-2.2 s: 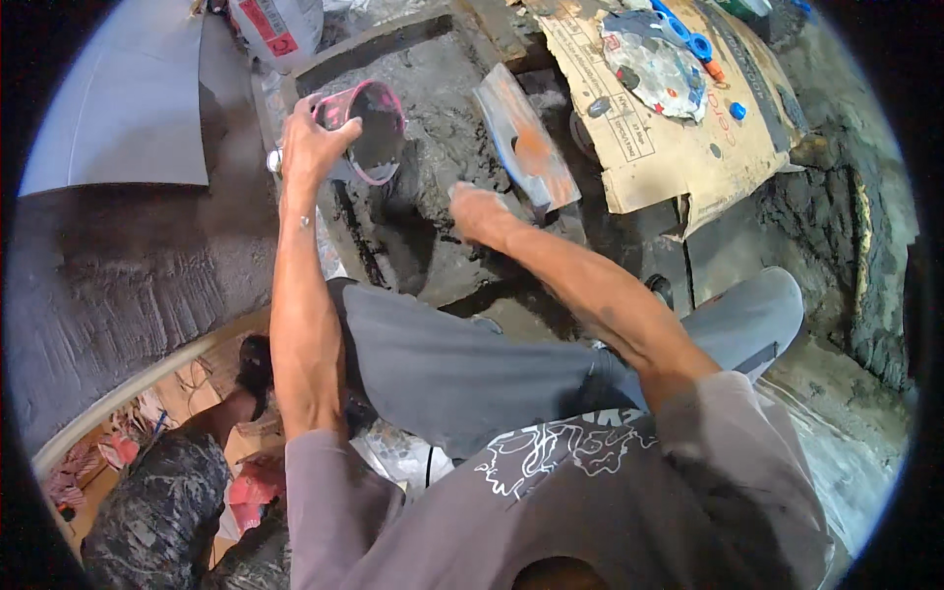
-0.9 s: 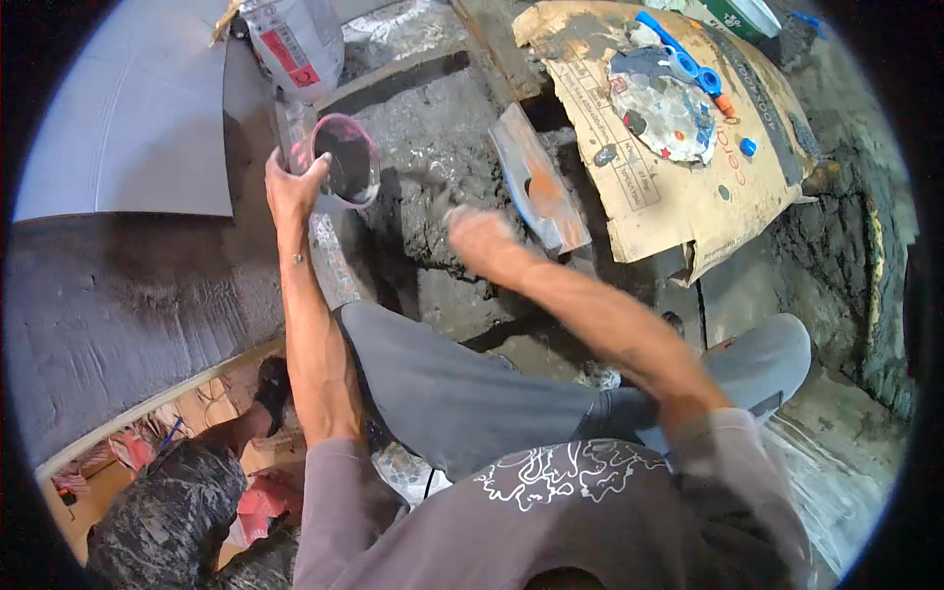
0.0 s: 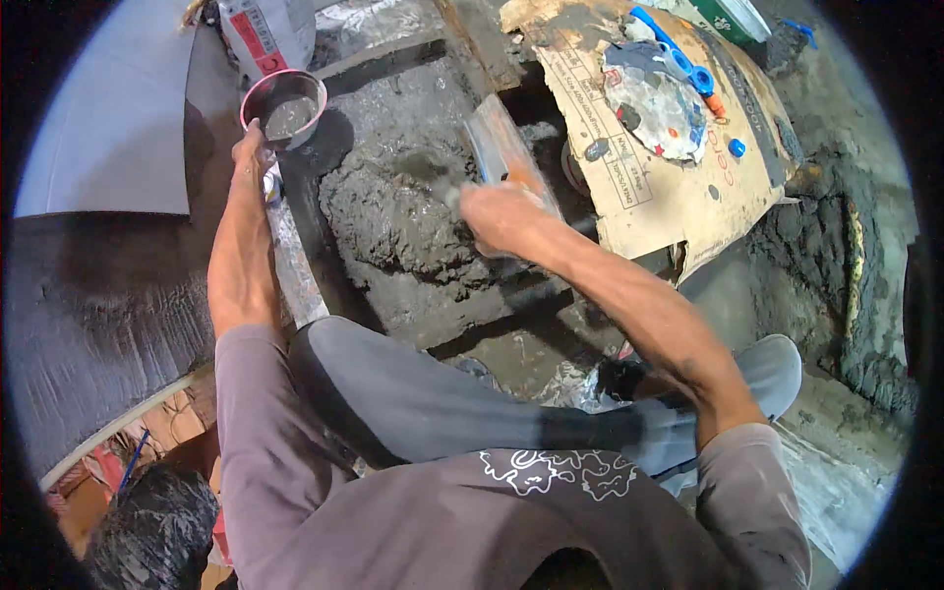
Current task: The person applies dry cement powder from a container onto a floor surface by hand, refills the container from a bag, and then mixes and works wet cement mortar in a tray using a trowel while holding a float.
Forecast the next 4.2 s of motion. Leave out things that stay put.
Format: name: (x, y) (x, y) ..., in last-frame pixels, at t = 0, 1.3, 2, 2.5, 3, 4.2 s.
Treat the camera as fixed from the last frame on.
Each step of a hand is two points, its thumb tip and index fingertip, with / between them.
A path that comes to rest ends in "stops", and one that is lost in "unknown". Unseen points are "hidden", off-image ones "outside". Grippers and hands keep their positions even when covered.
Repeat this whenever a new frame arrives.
pink translucent plastic container: (285, 111) (735, 125) (713, 131) stops
rectangular plastering float with grey handle: (510, 159) (510, 159) (510, 159) (532, 133) (305, 129) (249, 164)
mortar-covered hand trowel: (443, 192) (430, 242) (487, 273) (492, 249) (435, 223) (455, 223)
left hand: (251, 120)/(254, 139) (719, 66)/(700, 54) (505, 188)/(489, 188) (525, 101)/(519, 110) (273, 103)/(300, 118) (204, 146)/(228, 139)
right hand: (470, 220)/(468, 216) (451, 264)/(449, 254) (474, 297)/(470, 289) (510, 273)/(511, 257) (466, 249)/(460, 235) (506, 241)/(500, 232)

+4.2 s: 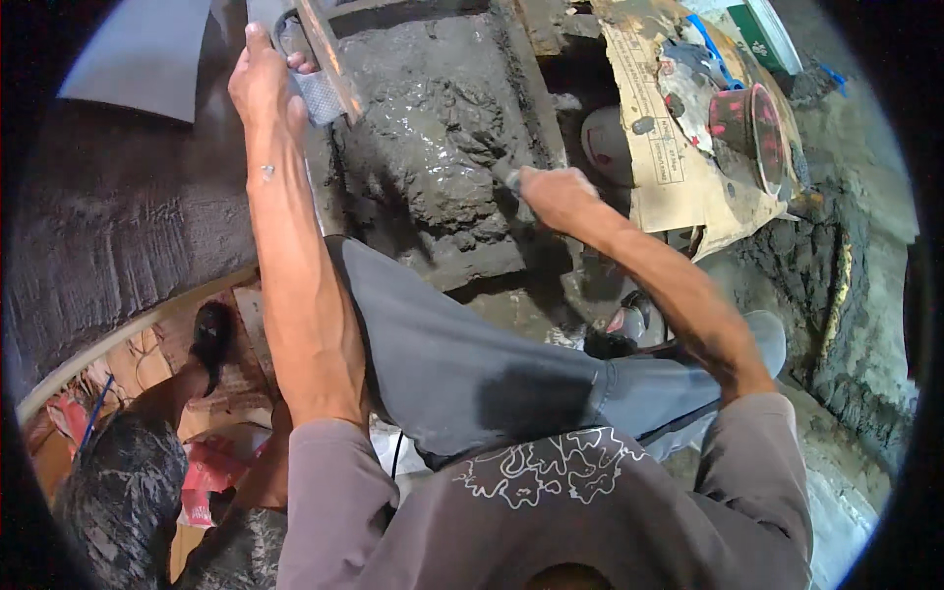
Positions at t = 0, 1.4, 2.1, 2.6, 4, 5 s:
rectangular plastering float with grey handle: (314, 44) (354, 90) (356, 67) (376, 61) (317, 43) (322, 41)
mortar-covered hand trowel: (494, 165) (517, 195) (477, 147) (472, 142) (478, 177) (506, 167)
left hand: (261, 23)/(286, 24) (261, 3)/(302, 9) (275, 13)/(297, 22) outside (253, 20)/(287, 19) (266, 14)/(295, 17)
right hand: (542, 193)/(537, 183) (529, 203)/(549, 189) (484, 144)/(508, 157) (488, 133)/(498, 162) (488, 174)/(513, 168) (511, 157)/(539, 171)

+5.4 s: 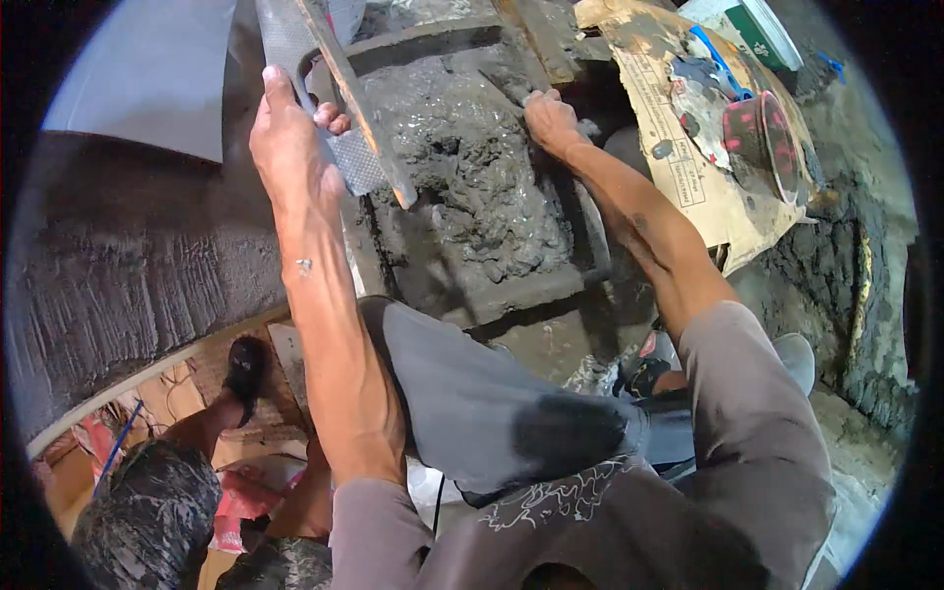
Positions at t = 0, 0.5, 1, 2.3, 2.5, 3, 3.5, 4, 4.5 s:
rectangular plastering float with grey handle: (336, 91) (308, 92) (346, 86) (364, 98) (363, 102) (304, 114) (333, 66) (306, 81) (321, 70)
mortar-covered hand trowel: (510, 91) (494, 183) (476, 219) (509, 263) (489, 232) (440, 192) (500, 220) (491, 237) (498, 212)
left hand: (268, 74)/(302, 72) (257, 77)/(291, 75) (291, 48)/(323, 49) (289, 46)/(312, 42) (290, 45)/(314, 40) (254, 67)/(290, 59) (279, 55)/(310, 54) (251, 73)/(285, 68) (268, 60)/(297, 59)
right hand: (532, 112)/(534, 106) (523, 198)/(524, 184) (503, 247)/(504, 241) (500, 278)/(512, 288) (477, 247)/(486, 261) (485, 226)/(484, 205) (529, 255)/(524, 237) (520, 257)/(511, 247) (537, 242)/(530, 227)

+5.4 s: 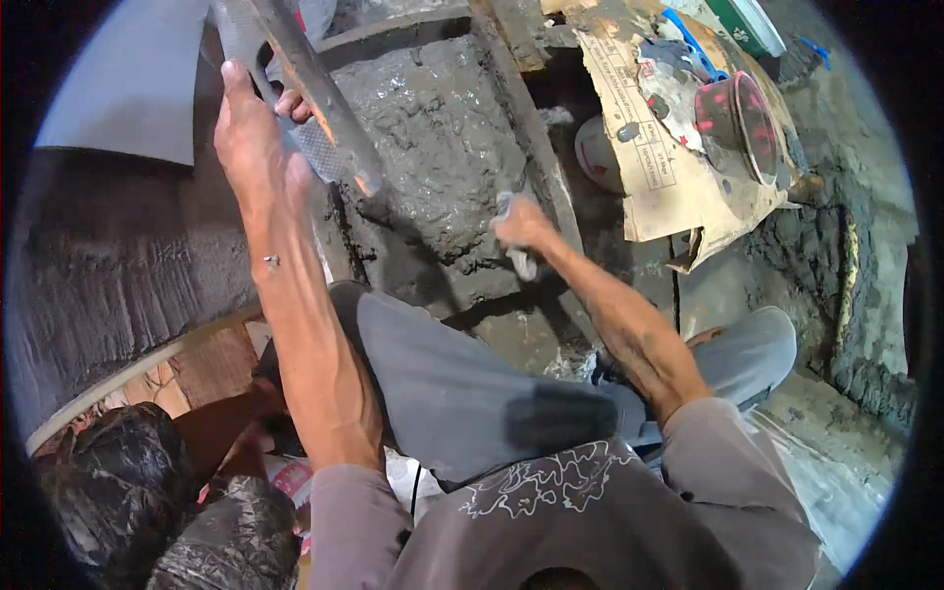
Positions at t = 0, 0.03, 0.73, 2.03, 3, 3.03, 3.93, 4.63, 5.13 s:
rectangular plastering float with grey handle: (302, 86) (301, 86) (271, 103) (286, 106) (292, 95) (294, 92) (313, 130) (305, 144) (305, 143)
mortar-covered hand trowel: (506, 202) (500, 210) (432, 147) (466, 140) (488, 153) (492, 154) (478, 233) (457, 206) (467, 117)
left hand: (233, 59)/(274, 50) (237, 59)/(277, 49) (203, 84)/(247, 68) (204, 87)/(249, 70) (216, 78)/(257, 62) (217, 76)/(259, 60) (211, 76)/(255, 57) (200, 89)/(242, 58) (194, 97)/(227, 70)
right hand: (506, 212)/(515, 205) (500, 217)/(511, 213) (478, 190)/(473, 177) (491, 172)/(492, 151) (509, 184)/(514, 166) (509, 188)/(515, 170) (523, 238)/(531, 210) (496, 189)/(497, 178) (497, 103)/(499, 86)

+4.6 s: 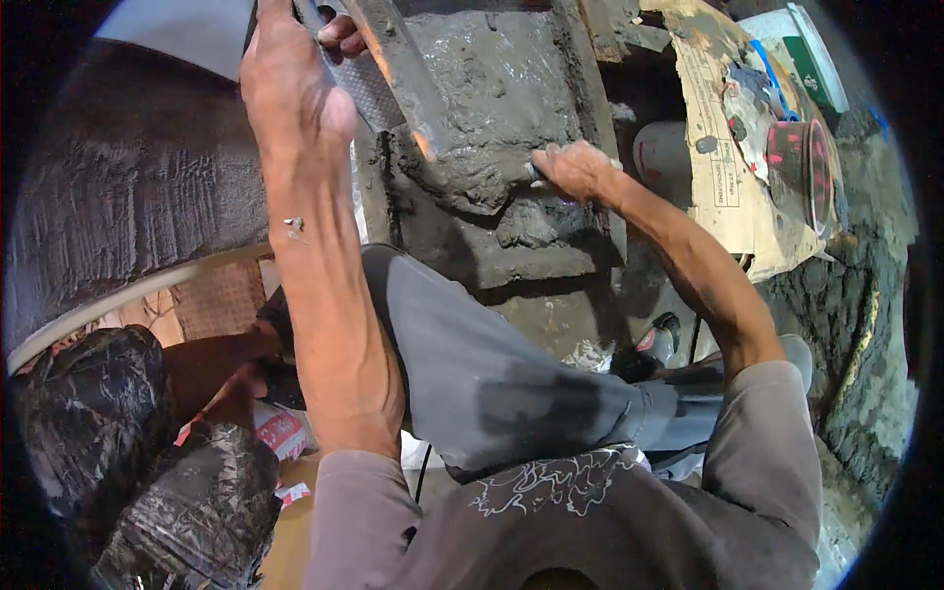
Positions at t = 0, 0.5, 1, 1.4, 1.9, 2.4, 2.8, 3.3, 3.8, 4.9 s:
rectangular plastering float with grey handle: (381, 62) (377, 64) (377, 36) (368, 29) (343, 44) (333, 45) (336, 55) (340, 38) (303, 15) (331, 22)
mortar-covered hand trowel: (504, 174) (532, 87) (556, 57) (575, 98) (484, 233) (463, 149) (508, 119) (523, 145) (421, 161) (516, 135)
left hand: outside outside outside outside outside (248, 6)/outside (243, 12)/(290, 1) (265, 1)/outside (244, 1)/outside outside
right hand: (548, 165)/(551, 155) (566, 80)/(570, 64) (580, 49)/(583, 64) (585, 97)/(574, 120) (491, 246)/(510, 231) (467, 143)/(494, 137) (518, 115)/(527, 146) (531, 140)/(551, 163) (421, 164)/(441, 166) (527, 119)/(546, 144)

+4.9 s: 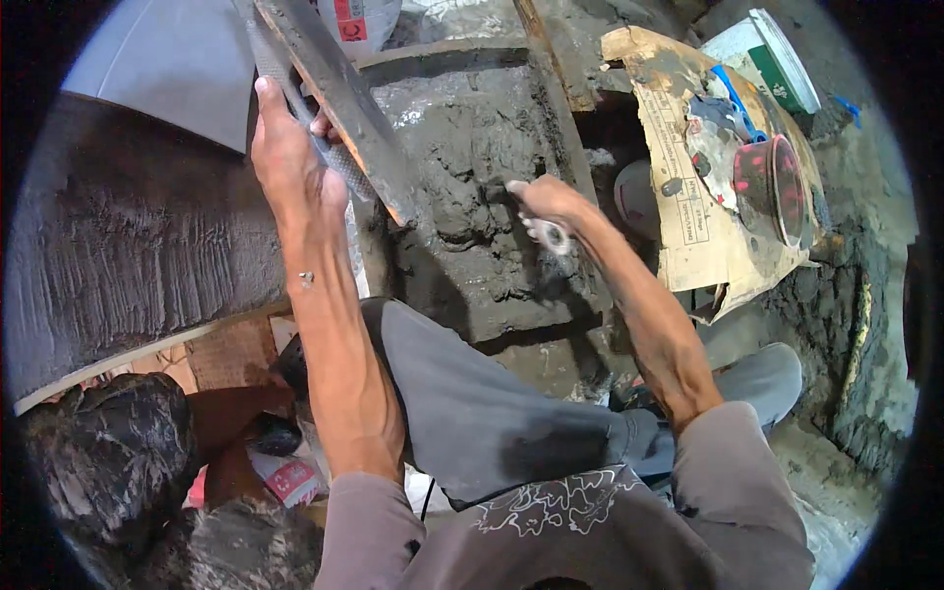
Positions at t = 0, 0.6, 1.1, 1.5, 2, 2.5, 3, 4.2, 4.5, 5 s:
rectangular plastering float with grey handle: (332, 103) (331, 113) (323, 129) (326, 108) (326, 114) (316, 118) (321, 116) (362, 89) (409, 87) (381, 104)
mortar-covered hand trowel: (509, 192) (531, 92) (546, 103) (527, 144) (523, 80) (518, 95) (504, 126) (553, 203) (558, 117) (529, 216)
left hand: (269, 75)/(310, 64) (257, 86)/(298, 67) (234, 107)/(281, 82) (262, 81)/(298, 54) (244, 95)/(291, 69) (231, 109)/(278, 80) (254, 82)/(292, 59) (294, 53)/(332, 44) (332, 32)/(369, 30) (305, 46)/(334, 34)
right hand: (518, 175)/(537, 197) (534, 117)/(553, 113) (560, 114)/(561, 112) (564, 157)/(562, 143) (553, 95)/(555, 93) (529, 102)/(527, 95) (542, 135)/(532, 123) (584, 222)/(584, 212) (580, 154)/(579, 146) (524, 233)/(541, 224)

